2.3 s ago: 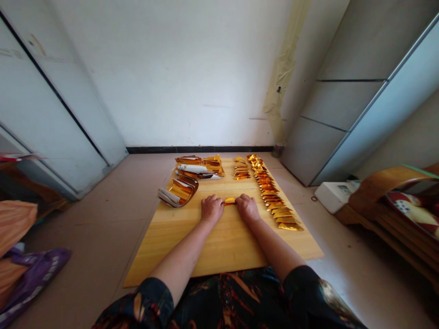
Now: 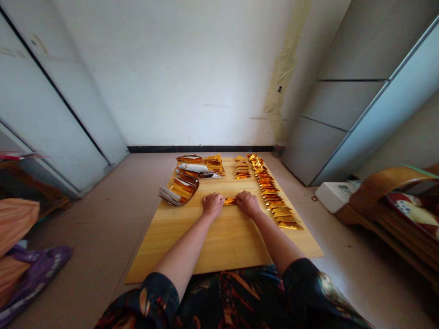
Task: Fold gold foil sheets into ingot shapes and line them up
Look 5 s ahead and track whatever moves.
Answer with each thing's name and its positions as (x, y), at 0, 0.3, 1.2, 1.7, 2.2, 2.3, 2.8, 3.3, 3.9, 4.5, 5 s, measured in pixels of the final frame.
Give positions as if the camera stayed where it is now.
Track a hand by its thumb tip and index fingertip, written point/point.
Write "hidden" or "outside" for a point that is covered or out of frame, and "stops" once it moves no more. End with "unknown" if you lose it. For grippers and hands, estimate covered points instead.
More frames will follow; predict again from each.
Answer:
left hand: (222, 199)/(223, 202) (223, 199)/(223, 202) (222, 201)/(223, 201) (222, 200)/(223, 202) (222, 201)/(223, 202) (224, 202)/(225, 202) (225, 202)/(225, 202) (225, 202)/(226, 203) (225, 201)/(226, 203) (225, 207)/(227, 203) (220, 207)/(220, 207)
right hand: (237, 199)/(236, 200) (238, 200)/(235, 199) (226, 201)/(228, 200) (226, 201)/(228, 202) (231, 200)/(231, 202) (230, 200)/(230, 201) (234, 200)/(233, 202) (231, 203)/(229, 203) (237, 203)/(235, 203) stops

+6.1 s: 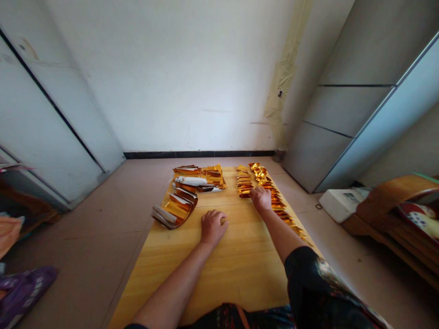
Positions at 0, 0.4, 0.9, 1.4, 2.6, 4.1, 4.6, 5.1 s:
right hand: (252, 193)/(251, 196) (250, 190)/(250, 193) (250, 191)/(250, 195) (250, 189)/(250, 192) (243, 203)/(242, 203) (220, 233)/(220, 230) stops

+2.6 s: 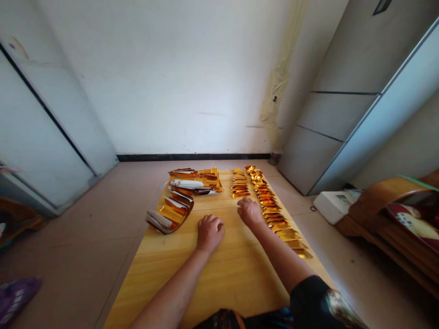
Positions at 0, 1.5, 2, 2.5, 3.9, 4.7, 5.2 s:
white-backed gold foil sheet: hidden hidden hidden (169, 213) (217, 233) (225, 243) (225, 242)
right hand: (240, 206)/(239, 206) (217, 237)/(216, 234) (217, 237)/(216, 234) (218, 237)/(217, 234) (221, 243)/(215, 223) (231, 227)/(226, 211) (230, 226)/(224, 217)

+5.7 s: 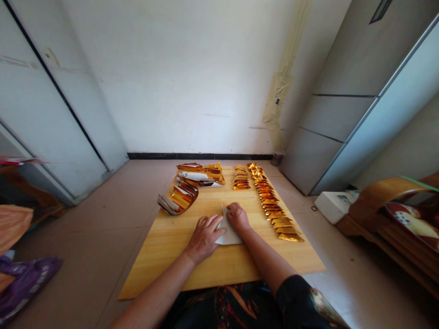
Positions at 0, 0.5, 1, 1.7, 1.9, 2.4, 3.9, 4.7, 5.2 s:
white-backed gold foil sheet: (227, 228) (226, 226) (225, 223) (221, 219) stops
left hand: (216, 237)/(225, 230) (217, 238)/(224, 235) (220, 232)/(222, 233) (215, 218)/(214, 207) (215, 221)/(216, 219) (215, 224)/(216, 220) (217, 224)/(221, 219) (214, 227)/(220, 219) (214, 227)/(220, 219)
right hand: (230, 214)/(226, 210) (230, 218)/(229, 211) (232, 234)/(227, 231) (229, 213)/(230, 215) (230, 213)/(231, 215) (230, 212)/(231, 214) (224, 223)/(222, 225) (219, 226)/(226, 220) (226, 228)/(229, 223)

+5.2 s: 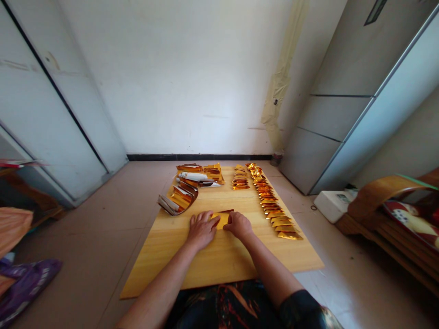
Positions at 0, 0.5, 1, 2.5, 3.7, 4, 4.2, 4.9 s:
right hand: (226, 227)/(229, 223) (237, 226)/(237, 223) (237, 217)/(233, 216) (223, 228)/(227, 228) (230, 224)/(224, 222) stops

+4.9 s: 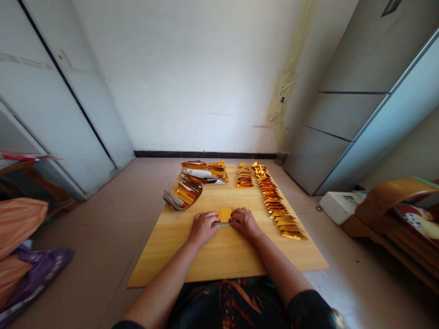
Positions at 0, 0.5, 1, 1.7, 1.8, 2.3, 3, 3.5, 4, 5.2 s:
left hand: (217, 225)/(221, 221) (219, 226)/(221, 222) (216, 221)/(221, 220) (214, 214)/(217, 205) (215, 214)/(217, 204) (214, 214)/(217, 204) (218, 215)/(218, 218) (217, 222)/(221, 222) (215, 223)/(220, 222) (213, 224)/(218, 223)
right hand: (230, 222)/(229, 222) (230, 220)/(229, 223) (230, 223)/(227, 220) (230, 211)/(230, 210) (230, 211)/(230, 209) (230, 211)/(230, 210) (231, 213)/(229, 211) (232, 213)/(230, 210) (224, 217)/(224, 217) (238, 217)/(237, 215)

